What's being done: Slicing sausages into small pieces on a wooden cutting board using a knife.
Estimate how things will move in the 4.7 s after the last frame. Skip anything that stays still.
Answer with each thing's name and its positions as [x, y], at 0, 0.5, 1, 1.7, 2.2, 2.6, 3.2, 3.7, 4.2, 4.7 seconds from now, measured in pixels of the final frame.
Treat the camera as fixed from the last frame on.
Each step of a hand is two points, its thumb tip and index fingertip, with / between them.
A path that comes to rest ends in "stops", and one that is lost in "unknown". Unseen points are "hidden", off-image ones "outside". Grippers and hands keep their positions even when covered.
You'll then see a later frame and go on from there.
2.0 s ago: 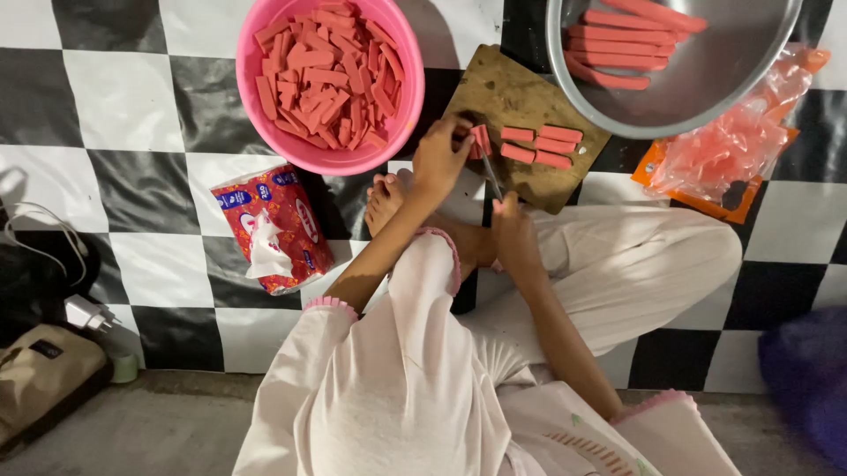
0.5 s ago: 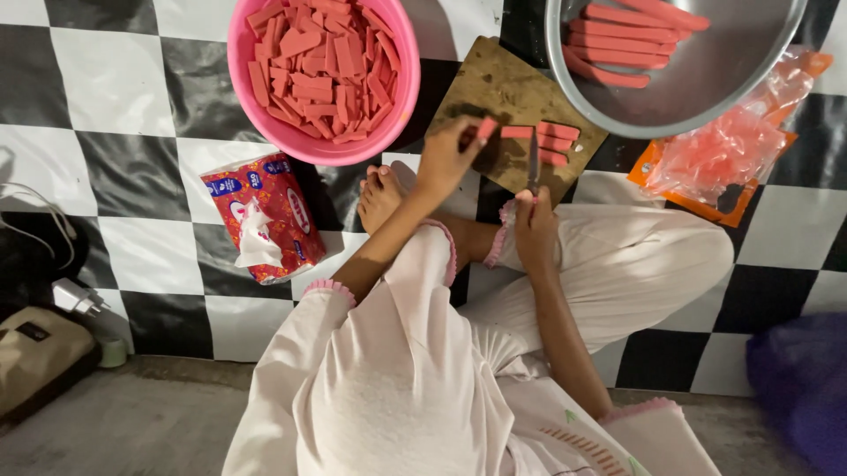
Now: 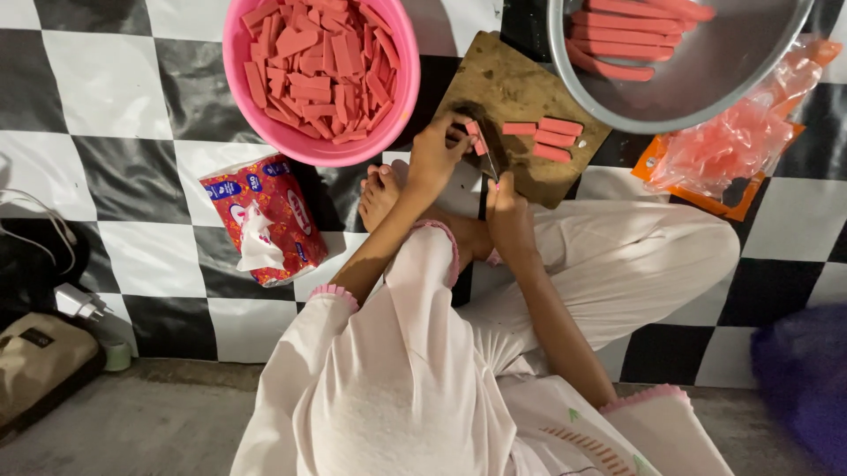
small knife with pink handle: [491, 164] [494, 160] [492, 157] [492, 159] [489, 157] [486, 157] [530, 176] [549, 174] [568, 171] [513, 167]
short pink sausage piece: [475, 138] [479, 135] [479, 135] [482, 134] [482, 135] [481, 137] [492, 133] [443, 86] hidden hidden
short pink sausage piece: [519, 128] [519, 128] [519, 128] [519, 128] [519, 128] [519, 128] [519, 128] [519, 128] [496, 130] [474, 133]
left hand: [472, 139]/[468, 121] [477, 133]/[468, 126] [477, 132]/[468, 125] [472, 132]/[467, 124] [471, 131]/[466, 125] [473, 132]/[465, 124] [509, 137]/[480, 110] [426, 105]/[447, 86] [520, 139]/[523, 116] [479, 142]/[453, 129]
right hand: [487, 185]/[500, 177] [494, 184]/[504, 173] [491, 174]/[501, 164] [493, 186]/[503, 182] [488, 186]/[499, 179] [480, 176]/[493, 172] [522, 203]/[533, 200] [538, 196]/[541, 191] [552, 190]/[540, 193] [499, 184]/[514, 178]

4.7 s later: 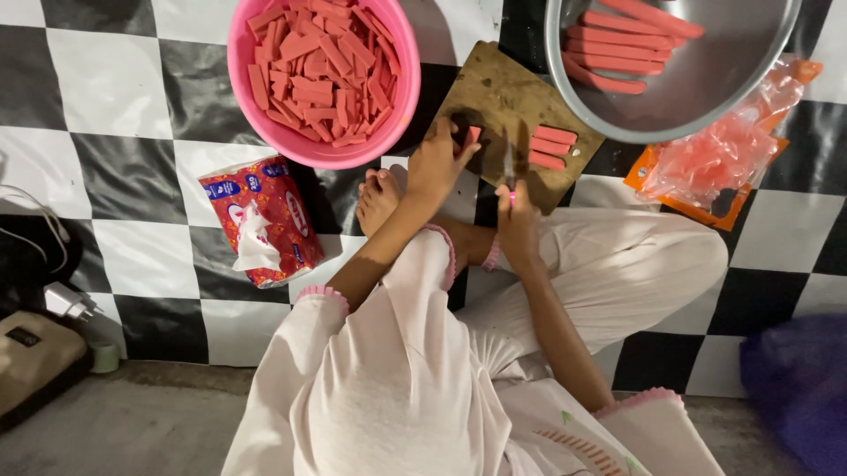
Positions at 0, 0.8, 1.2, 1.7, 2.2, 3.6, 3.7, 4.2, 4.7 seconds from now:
small knife with pink handle: [510, 172] [488, 167] [487, 162] [496, 174] [487, 169] [479, 173] [481, 172] [509, 157] [509, 171]
short pink sausage piece: [472, 136] [474, 141] [475, 142] [478, 141] [478, 139] [479, 143] [479, 144] [490, 140] [501, 145]
left hand: [477, 146]/[452, 133] [474, 138]/[464, 132] [473, 140]/[463, 134] [472, 138]/[468, 134] [471, 136]/[467, 133] [468, 148]/[458, 136] [468, 149]/[460, 135] [503, 146]/[478, 121] [504, 143]/[513, 137]
right hand: [496, 188]/[511, 183] [485, 191]/[492, 184] [484, 179]/[491, 178] [494, 209]/[501, 203] [483, 189]/[495, 182] [476, 187]/[487, 185] [474, 187]/[486, 188] [496, 177]/[511, 168] [505, 191]/[490, 203]

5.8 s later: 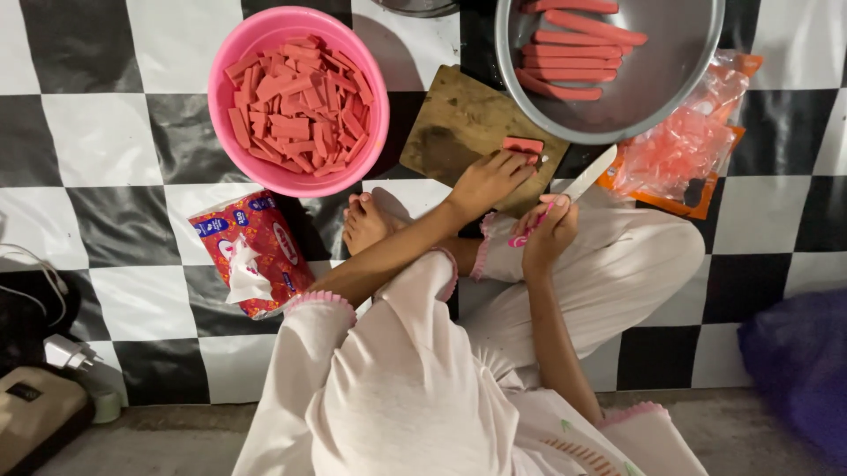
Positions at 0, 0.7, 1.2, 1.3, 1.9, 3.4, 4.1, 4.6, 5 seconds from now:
small knife with pink handle: [577, 188] [469, 187] [466, 185] [466, 185] [466, 186] [470, 195] stops
short pink sausage piece: [521, 167] [453, 162] [452, 163] [452, 163] [456, 169] stops
left hand: [525, 167]/[530, 168] [455, 165]/[448, 148] [452, 162]/[444, 151] [453, 163]/[445, 151] [455, 168]/[447, 156] [462, 191]/[450, 161] [464, 190]/[449, 169] [463, 190]/[450, 167] [459, 191]/[449, 162]
right hand: [567, 200]/[540, 199] [467, 207]/[471, 206] [467, 207]/[474, 200] [466, 204]/[474, 194] [465, 199]/[473, 200] [466, 215]/[485, 205] [466, 213]/[481, 208] [462, 209]/[475, 210] [469, 223]/[485, 211]

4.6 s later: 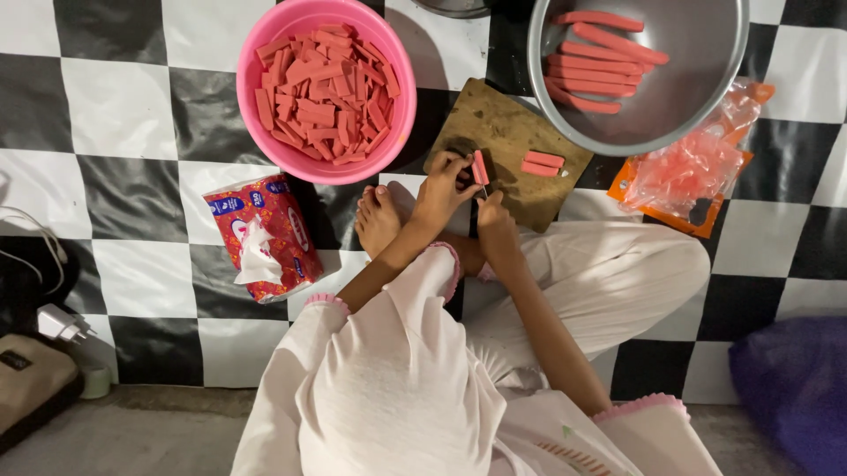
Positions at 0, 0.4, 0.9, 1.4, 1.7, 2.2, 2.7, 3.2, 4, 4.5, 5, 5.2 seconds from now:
small knife with pink handle: [484, 192] [484, 198] [536, 200] [588, 206] [599, 216] [566, 199] [525, 200] [489, 197] [482, 195] [481, 186] [490, 194] [482, 191]
short pink sausage piece: [479, 168] [479, 170] [509, 170] hidden hidden hidden hidden hidden hidden hidden hidden hidden
short pink sausage piece: [540, 169] [540, 169] [540, 169] [540, 169] [538, 169] [507, 172] [504, 169] [469, 169] stops
left hand: [480, 186]/[469, 163] [476, 188]/[469, 158] [503, 170]/[504, 157] [408, 103]/[357, 42] [543, 195]/[561, 178] [494, 172]/[497, 155] [515, 178]/[514, 158] [473, 172]/[471, 153] stops
right hand: [476, 206]/[488, 208] [481, 221]/[498, 211] [514, 219]/[535, 209] [572, 215]/[557, 223] [585, 223]/[563, 225] [553, 213]/[537, 221] [516, 221]/[520, 216] [488, 216]/[492, 211] [476, 215]/[484, 213] [477, 198]/[477, 203] [485, 219]/[491, 220] [478, 208]/[486, 208]

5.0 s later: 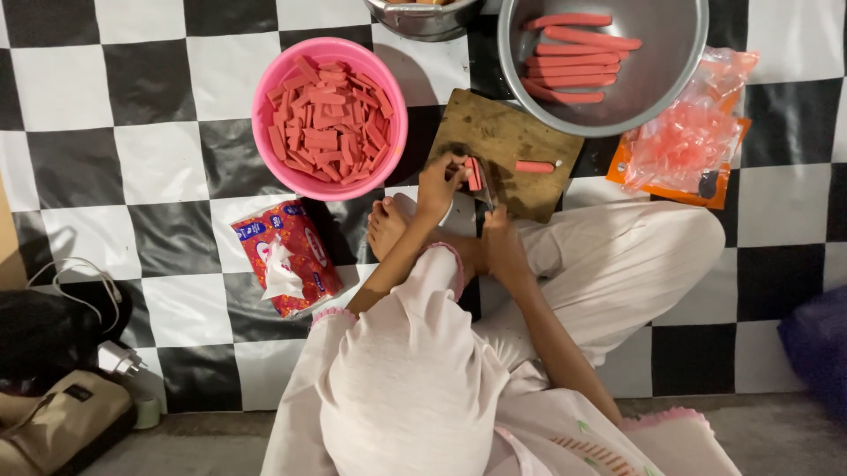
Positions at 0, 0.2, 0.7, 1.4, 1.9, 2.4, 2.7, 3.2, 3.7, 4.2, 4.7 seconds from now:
small knife with pink handle: [487, 193] [479, 191] [478, 189] [476, 189] [481, 209] [553, 200] [576, 201] [581, 200] [513, 193] [484, 198] [483, 193]
short pink sausage piece: [535, 167] [535, 167] [535, 167] [535, 167] [535, 167] [535, 167] [535, 167] [540, 166] [475, 177] [483, 179] [482, 179]
left hand: [469, 169]/[466, 159] [469, 170]/[467, 161] [469, 169]/[466, 160] [473, 191]/[465, 157] [471, 188]/[463, 155] [483, 185]/[480, 162] [336, 117]/[324, 97] [531, 174]/[543, 162] [471, 180]/[461, 170] [475, 181]/[471, 162] [474, 178]/[470, 163]
right hand: [485, 217]/[492, 218] [477, 208]/[486, 208] [475, 204]/[479, 209] [470, 205]/[477, 207] [480, 237]/[490, 234] [544, 221]/[536, 227] [566, 215]/[547, 219] [571, 217]/[551, 220] [515, 220]/[510, 206] [480, 211]/[491, 206] [479, 210]/[481, 215]

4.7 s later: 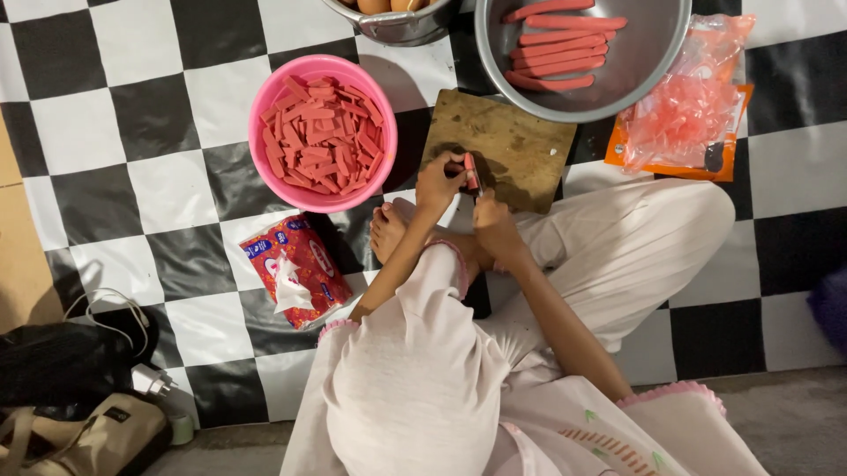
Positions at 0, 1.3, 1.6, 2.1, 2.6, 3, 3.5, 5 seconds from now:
small knife with pink handle: [478, 185] [480, 189] [475, 189] [473, 187] [472, 184] [473, 181] [475, 197] [580, 157]
left hand: [467, 171]/[462, 157] [467, 168]/[461, 159] [466, 169]/[460, 159] [462, 167]/[459, 158] [463, 166]/[457, 158] [472, 188]/[459, 159] [470, 184]/[458, 156] [386, 47]/[367, 25]
right hand: [476, 203]/[478, 208] [477, 210]/[483, 216] [472, 208]/[480, 214] [471, 196]/[476, 201] [471, 198]/[475, 201] [472, 198]/[476, 201] [475, 215]/[484, 215] [562, 176]/[557, 195]

